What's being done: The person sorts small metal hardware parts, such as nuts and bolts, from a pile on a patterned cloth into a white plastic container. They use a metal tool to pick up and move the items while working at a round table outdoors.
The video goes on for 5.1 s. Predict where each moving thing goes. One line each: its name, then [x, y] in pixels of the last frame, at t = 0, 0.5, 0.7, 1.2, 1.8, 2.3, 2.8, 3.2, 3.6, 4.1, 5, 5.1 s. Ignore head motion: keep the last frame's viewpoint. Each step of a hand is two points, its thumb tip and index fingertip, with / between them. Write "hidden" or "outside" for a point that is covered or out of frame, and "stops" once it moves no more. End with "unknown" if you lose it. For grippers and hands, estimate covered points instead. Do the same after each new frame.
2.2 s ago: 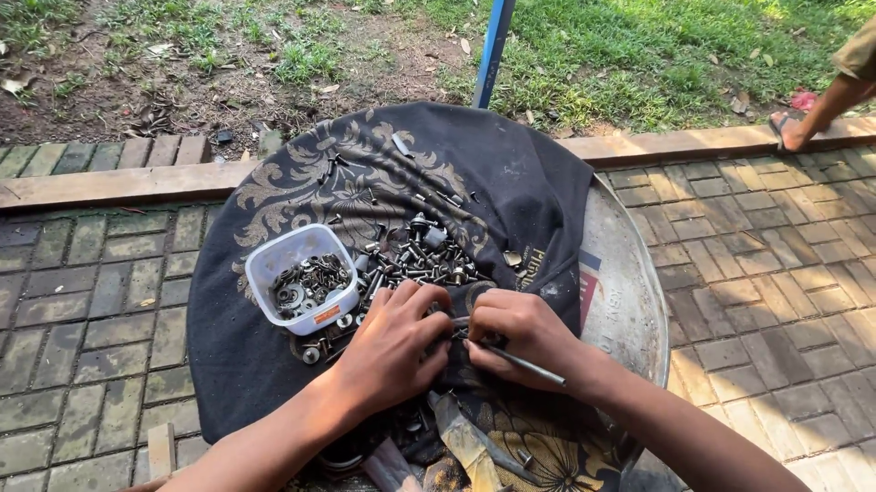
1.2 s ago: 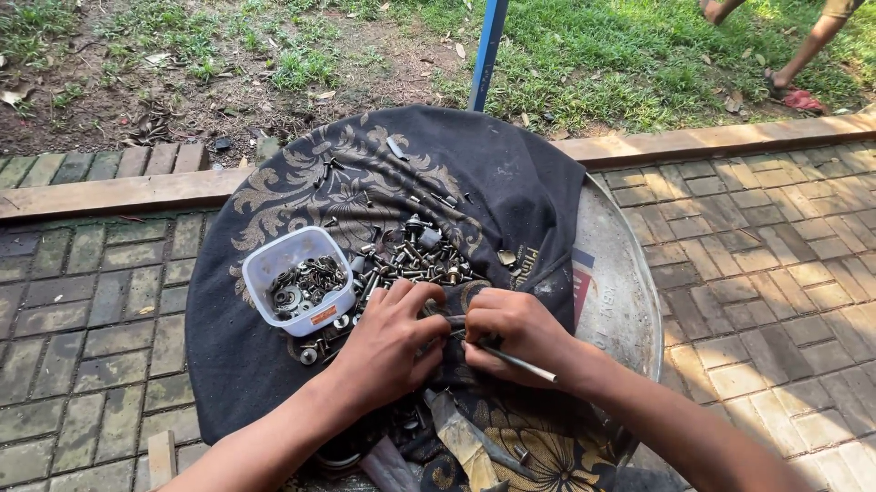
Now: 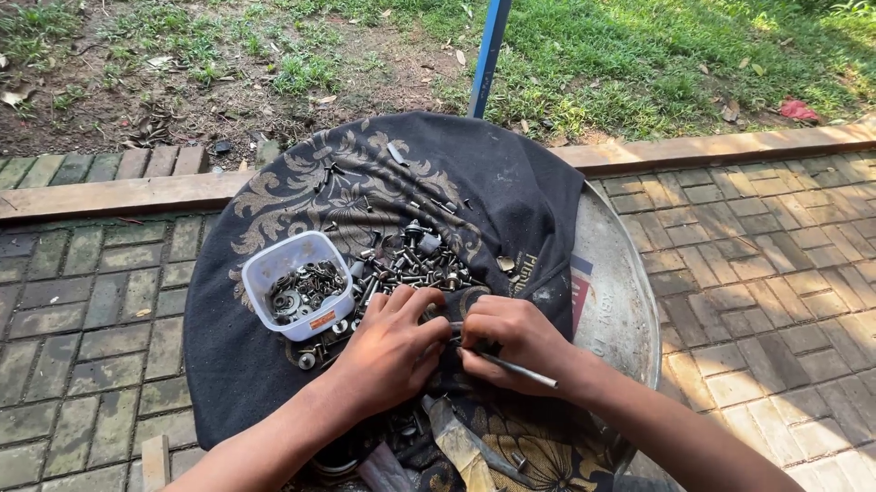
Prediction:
thin metal rod tool: [508, 365] [510, 371] [505, 370] [508, 369] [508, 361] [509, 359] [524, 335] [523, 325] [514, 330] [514, 329] [522, 317] [520, 332]
right hand: [460, 348]/[474, 351] [462, 350]/[479, 354] [463, 347]/[480, 353] [460, 347]/[477, 351] [458, 346]/[476, 347] [463, 351]/[481, 353] [463, 334]/[475, 330] [485, 322]/[482, 323] [481, 329]/[489, 333] [480, 327]/[490, 332] [486, 321]/[493, 324] [485, 332]/[495, 337]

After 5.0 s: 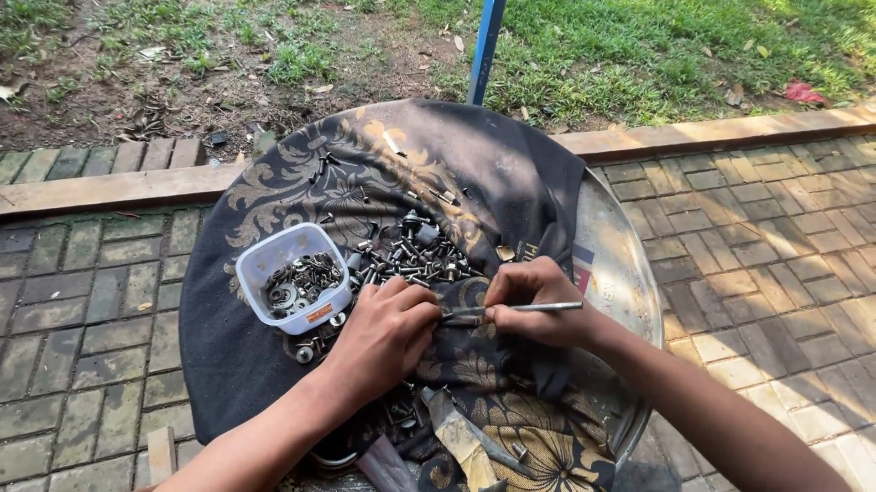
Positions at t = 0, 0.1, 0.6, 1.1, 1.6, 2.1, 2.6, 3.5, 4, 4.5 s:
thin metal rod tool: [521, 307] [520, 323] [522, 314] [526, 320] [530, 316] [516, 322] [508, 348] [520, 324] [519, 338] [523, 331]
right hand: [485, 312]/[493, 315] [484, 323]/[494, 327] [491, 314]/[494, 320] [491, 321]/[501, 330] [491, 313]/[497, 317] [478, 317]/[479, 318] [469, 335]/[494, 343] [476, 321]/[492, 325] [477, 334]/[492, 335] [476, 329]/[493, 331]

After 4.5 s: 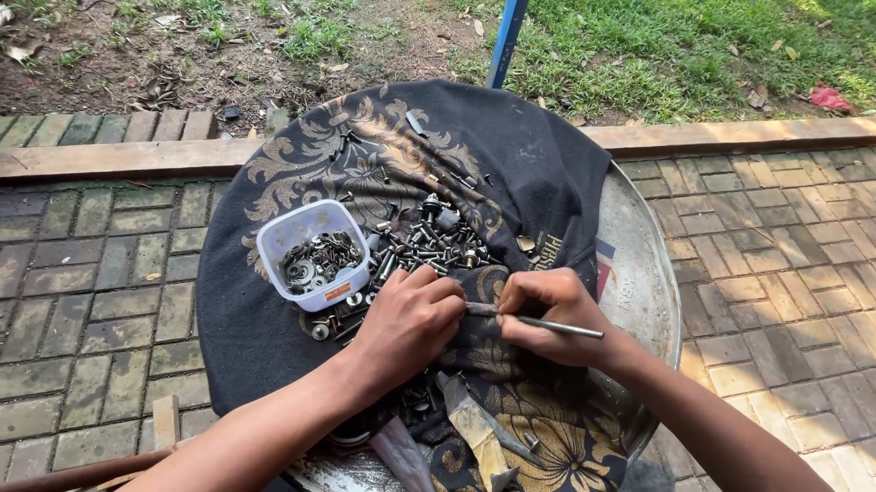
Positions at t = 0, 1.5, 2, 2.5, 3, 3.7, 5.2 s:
thin metal rod tool: [541, 323] [537, 329] [538, 332] [535, 330] [535, 331] [530, 340] [526, 334]
right hand: [493, 318]/[510, 321] [492, 321]/[505, 325] [490, 330]/[504, 326] [489, 322]/[507, 324] [490, 324]/[507, 324] [485, 334]/[504, 336] [484, 323]/[499, 325]

